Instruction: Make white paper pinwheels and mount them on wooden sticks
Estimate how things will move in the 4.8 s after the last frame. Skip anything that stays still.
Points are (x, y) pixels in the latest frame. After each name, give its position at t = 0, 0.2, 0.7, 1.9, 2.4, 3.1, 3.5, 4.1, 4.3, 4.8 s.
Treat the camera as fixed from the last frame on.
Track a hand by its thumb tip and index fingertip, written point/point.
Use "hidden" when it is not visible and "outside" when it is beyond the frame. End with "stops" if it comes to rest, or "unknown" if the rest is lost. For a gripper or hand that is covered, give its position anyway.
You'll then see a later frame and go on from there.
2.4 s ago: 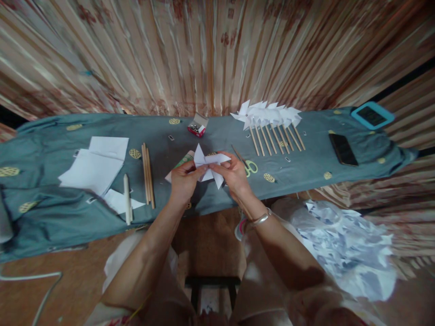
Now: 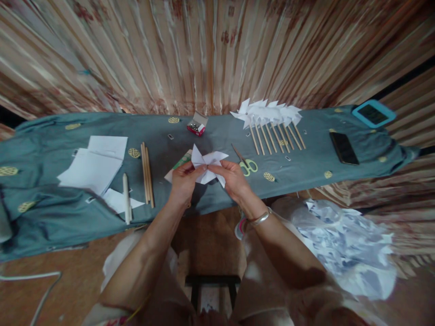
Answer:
white paper pinwheel: (207, 166) (207, 166) (210, 171) (230, 171) (240, 163) (239, 170) (228, 174) (215, 180) (211, 179) (211, 173)
left hand: (209, 167)/(206, 163) (210, 167)/(206, 163) (211, 172)/(207, 169) (236, 176)/(226, 169) (246, 164)/(237, 161) (246, 171)/(236, 169) (235, 174)/(227, 172) (222, 179)/(214, 179) (215, 179)/(209, 178) (177, 161)/(177, 162)
right hand: (207, 167)/(209, 167) (207, 167)/(210, 168) (209, 173)/(210, 172) (230, 167)/(228, 169) (240, 160)/(239, 162) (240, 171)/(237, 169) (229, 176)/(226, 172) (215, 187)/(215, 179) (210, 186)/(210, 179) (211, 177)/(211, 172)

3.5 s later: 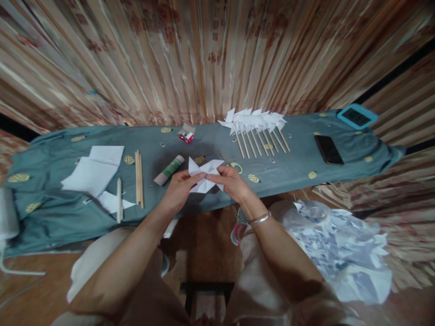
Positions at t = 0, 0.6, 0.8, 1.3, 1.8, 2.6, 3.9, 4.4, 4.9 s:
white paper pinwheel: (205, 175) (194, 181) (191, 180) (191, 175) (195, 174) (197, 173) (198, 192) (199, 209) (198, 205)
wooden stick: (141, 181) (141, 181) (141, 181) (141, 181) (142, 182) (142, 182) (179, 220) (191, 204) (197, 218)
left hand: (209, 174)/(206, 174) (198, 179)/(194, 180) (192, 180)/(190, 179) (161, 165)/(164, 167) (145, 174)/(145, 169) (144, 176)/(144, 173) (185, 207)/(184, 207) (194, 208)/(195, 209) (200, 210)/(200, 219)
right hand: (205, 177)/(206, 174) (192, 187)/(196, 180) (189, 186)/(192, 180) (190, 178)/(193, 175) (194, 177)/(197, 174) (196, 176)/(198, 174) (199, 201)/(200, 196) (200, 212)/(200, 211) (201, 202)/(198, 203)

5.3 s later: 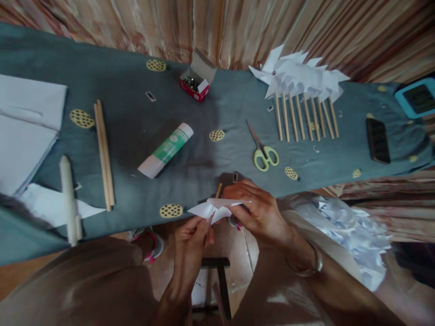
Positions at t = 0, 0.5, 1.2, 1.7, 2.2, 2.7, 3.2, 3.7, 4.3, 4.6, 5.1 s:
white paper pinwheel: (217, 207) (216, 206) (215, 204) (215, 202) (215, 203) (217, 197) (216, 190) (218, 196) (222, 199) stops
wooden stick: (210, 223) (210, 220) (210, 220) (210, 219) (211, 218) (208, 220) (212, 239) (217, 264) (222, 275) (221, 277) (217, 280)
left hand: (210, 215)/(216, 224) (210, 216)/(214, 226) (210, 216)/(211, 229) (211, 215)/(213, 229) (213, 213)/(213, 230) (211, 214)/(214, 223) (217, 218)/(217, 228) (224, 231)/(220, 230) (232, 239)/(225, 225) (231, 241)/(227, 227) (230, 242)/(226, 229)
right hand: (227, 202)/(222, 206) (229, 201)/(223, 204) (228, 201)/(221, 202) (228, 201)/(219, 201) (227, 200)/(220, 201) (223, 195)/(217, 195) (220, 190)/(214, 188) (222, 192)/(224, 193) (227, 193)/(232, 193) (224, 194)/(233, 193) (225, 197)/(224, 192)

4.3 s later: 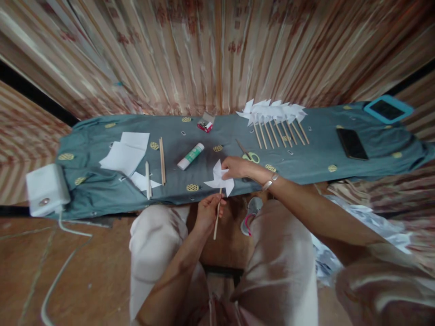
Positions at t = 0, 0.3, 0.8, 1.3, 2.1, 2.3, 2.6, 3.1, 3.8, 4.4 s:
white paper pinwheel: (221, 179) (221, 179) (221, 178) (221, 178) (221, 178) (220, 178) (220, 178) (220, 178) (223, 167) (233, 148)
wooden stick: (218, 210) (218, 210) (216, 208) (217, 208) (220, 209) (220, 208) (221, 208) (221, 209) (218, 200) (223, 178)
left hand: (224, 194)/(224, 196) (223, 194)/(225, 197) (222, 193)/(224, 197) (222, 192)/(225, 197) (223, 192)/(226, 198) (222, 192)/(226, 198) (223, 192)/(226, 198) (223, 192)/(226, 197) (224, 191)/(224, 189) (232, 170)/(231, 171)
right hand: (225, 179)/(228, 179) (223, 179)/(229, 178) (223, 180)/(224, 179) (223, 180)/(224, 180) (223, 180)/(223, 180) (222, 181)/(223, 181) (222, 181)/(223, 181) (222, 180)/(224, 179) (222, 170)/(226, 168) (231, 151)/(234, 150)

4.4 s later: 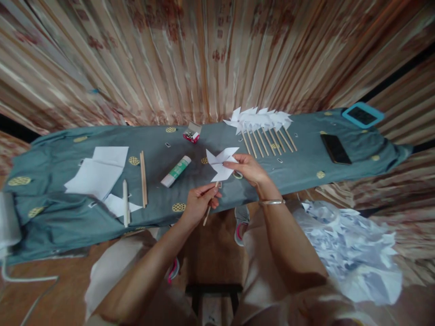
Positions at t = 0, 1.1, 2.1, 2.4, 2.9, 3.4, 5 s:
white paper pinwheel: (222, 163) (211, 158) (211, 158) (212, 158) (211, 156) (215, 156) (211, 152)
wooden stick: (213, 197) (205, 189) (204, 189) (205, 189) (205, 189) (209, 188) (203, 183)
left hand: (222, 188)/(221, 187) (212, 182)/(212, 181) (213, 181)/(212, 179) (213, 182)/(213, 180) (213, 181)/(213, 180) (216, 180)/(215, 179) (212, 175)/(210, 174)
right hand: (220, 167)/(223, 165) (209, 159)/(212, 160) (210, 157)/(212, 158) (210, 157)/(214, 159) (210, 157)/(213, 160) (214, 156)/(216, 158) unknown

